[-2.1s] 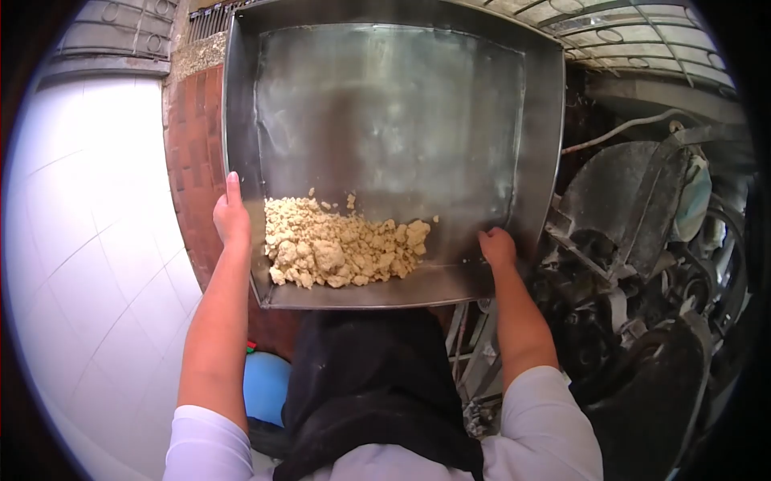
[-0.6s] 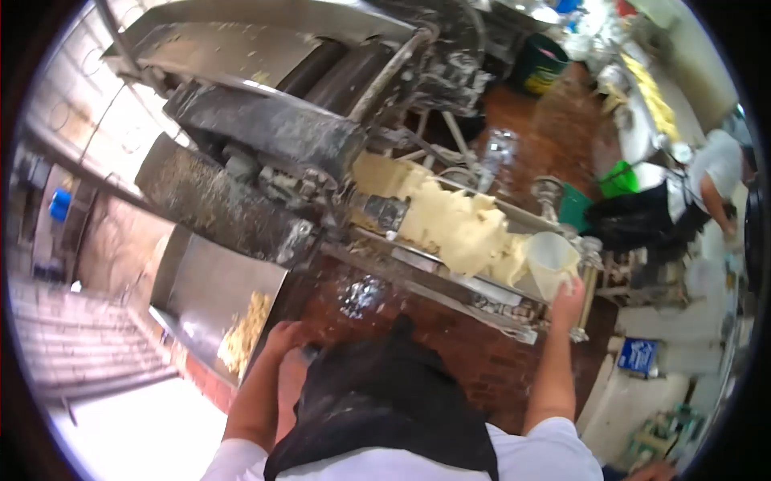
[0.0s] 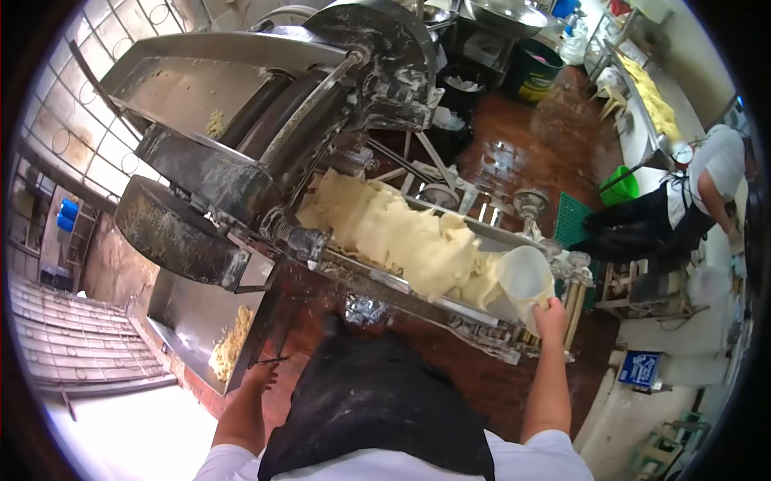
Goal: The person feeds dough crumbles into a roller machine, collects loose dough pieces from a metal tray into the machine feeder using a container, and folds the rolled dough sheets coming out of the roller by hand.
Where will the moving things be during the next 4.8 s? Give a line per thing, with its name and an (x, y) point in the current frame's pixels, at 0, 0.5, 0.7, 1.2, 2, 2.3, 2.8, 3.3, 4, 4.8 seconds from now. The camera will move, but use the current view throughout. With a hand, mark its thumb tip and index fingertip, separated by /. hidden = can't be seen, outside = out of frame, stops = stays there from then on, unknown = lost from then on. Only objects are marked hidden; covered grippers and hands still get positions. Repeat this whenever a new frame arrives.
white plastic jug scoop: (528, 286) (529, 294) (497, 312) (415, 317) (309, 348) (213, 334) (219, 291) (216, 330) (215, 327) (203, 320)
left hand: (278, 364)/(277, 368) (298, 337)/(296, 341) (292, 355)/(293, 356) (288, 369)/(288, 373) (238, 384)/(244, 392) (215, 387)/(226, 394) (219, 357)/(218, 370) (230, 350)/(232, 358) (219, 342)/(218, 347) (159, 334)/(172, 326)
right hand: (538, 306)/(545, 302) (560, 285)/(557, 294) (522, 297)/(523, 309) (438, 319)/(450, 328) (313, 354)/(338, 348) (217, 341)/(237, 338) (223, 315)/(228, 303) (214, 352)/(224, 342) (211, 348)/(221, 338) (211, 322)/(215, 319)

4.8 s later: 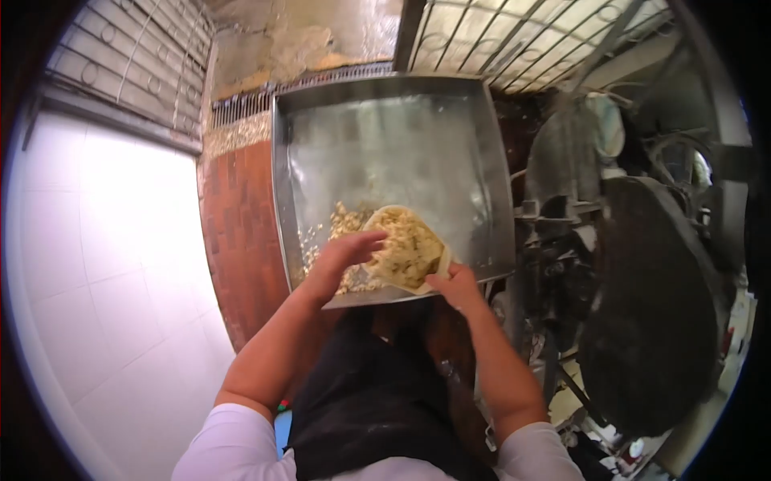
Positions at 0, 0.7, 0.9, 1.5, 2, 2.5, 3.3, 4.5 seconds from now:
white plastic jug scoop: (407, 250) (512, 374) (606, 453) hidden hidden hidden hidden hidden
left hand: (349, 233)/(371, 228) (555, 421)/(579, 331) unknown
right hand: (429, 279)/(428, 270) (520, 401)/(505, 392) (604, 472)/(579, 469) unknown

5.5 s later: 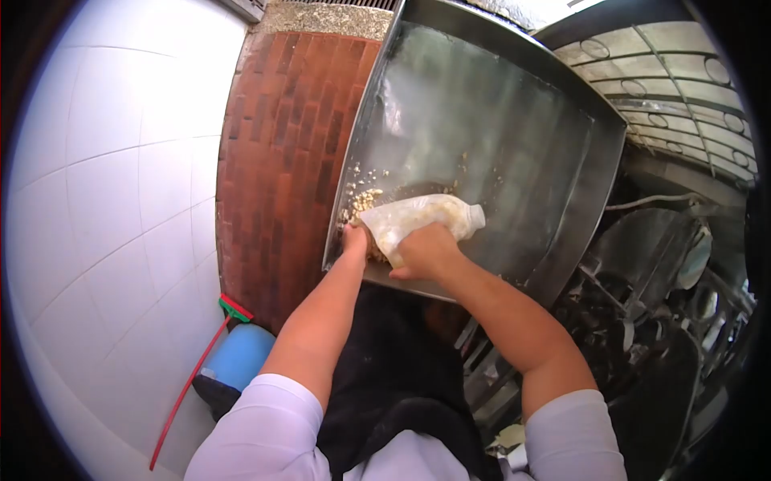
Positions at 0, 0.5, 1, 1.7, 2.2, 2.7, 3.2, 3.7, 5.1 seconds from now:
white plastic jug scoop: (416, 224) (486, 237) (463, 246) outside hidden hidden hidden hidden (731, 278)
left hand: (358, 224)/(360, 224) (383, 211)/(374, 205) (433, 254)/(430, 251) (551, 230)/(540, 239) (489, 319)/(475, 310) (480, 282)/(468, 273) (572, 240)/(562, 236) unknown
right hand: (405, 277)/(423, 257) (478, 279)/(491, 268) (451, 286)/(464, 280) outside unknown

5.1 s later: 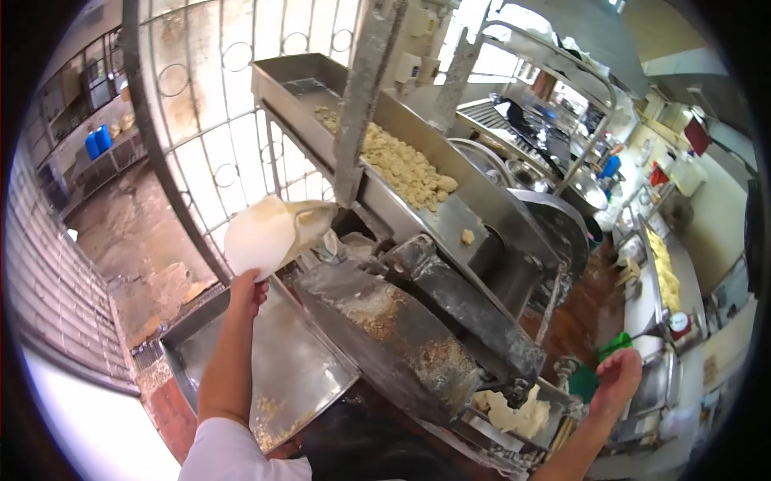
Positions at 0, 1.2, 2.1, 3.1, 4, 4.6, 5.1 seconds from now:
square metal tray: (265, 361) (265, 361) (265, 361) (255, 373) stops
left hand: (256, 271)/(260, 273) (277, 453)/(278, 454) (203, 440)/(215, 450) (203, 428)/(210, 426) stops
right hand: (633, 351)/(620, 361) (571, 428)/(534, 427) (286, 430)/(290, 429) (238, 361)/(240, 361) (250, 409)/(251, 408) (214, 409)/(216, 406) (237, 422)/(239, 421)

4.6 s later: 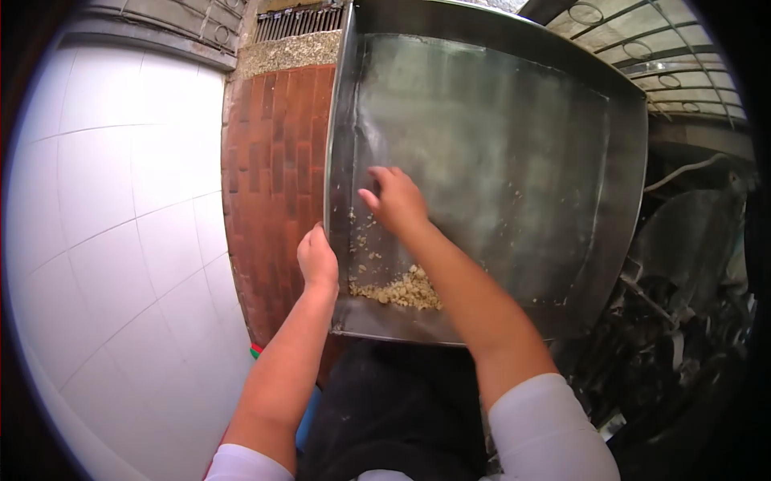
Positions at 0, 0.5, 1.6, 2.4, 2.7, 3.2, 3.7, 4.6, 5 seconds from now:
square metal tray: (482, 174) (481, 185) (486, 193) (487, 196) (483, 193) (481, 193) (482, 193) (484, 187) (480, 194)
handful of dough crumbles: (404, 291) (404, 291) (404, 291) (404, 291) (404, 291) (404, 291) (404, 291) (366, 285) (356, 275)
right hand: (367, 201)/(373, 195) (386, 243)/(391, 242) (522, 204)/(522, 202) (440, 284)/(443, 284) (462, 262)/(466, 265) (456, 286)/(462, 285) (421, 260)/(424, 261) (395, 282)/(408, 280) (356, 294)/(359, 282)

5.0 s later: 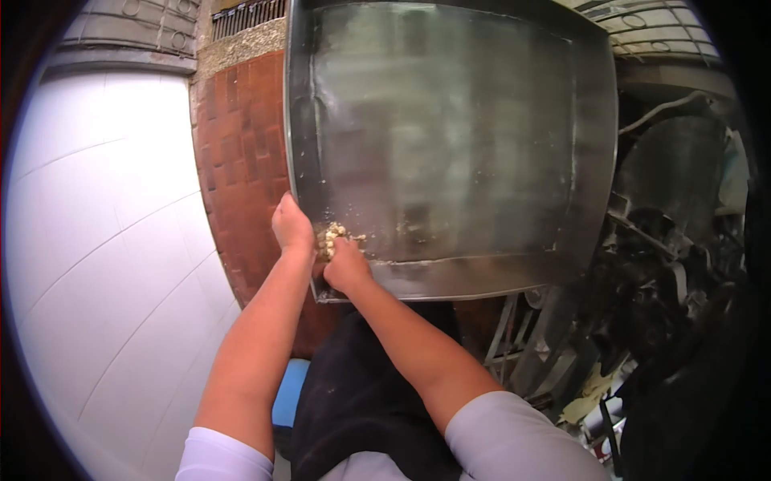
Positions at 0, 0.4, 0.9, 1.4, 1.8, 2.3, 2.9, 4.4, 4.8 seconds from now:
square metal tray: (446, 142) (447, 139) (459, 140) (484, 145) (484, 145) (484, 145) (488, 148) (448, 140) (450, 144)
handful of dough crumbles: (334, 242) (336, 238) (392, 277) outside hidden hidden hidden hidden hidden
left hand: (287, 194)/(306, 196) (287, 195)/(306, 195) (287, 188)/(297, 198) (282, 256)/(271, 268) (293, 225)/(286, 236) (342, 282)/(329, 284) (332, 252)/(330, 241) (313, 174)/(304, 180) (312, 174)/(302, 182)
right hand: (337, 261)/(339, 249) (338, 251)/(337, 251) (382, 250)/(376, 247) (648, 366)/(624, 398) unknown

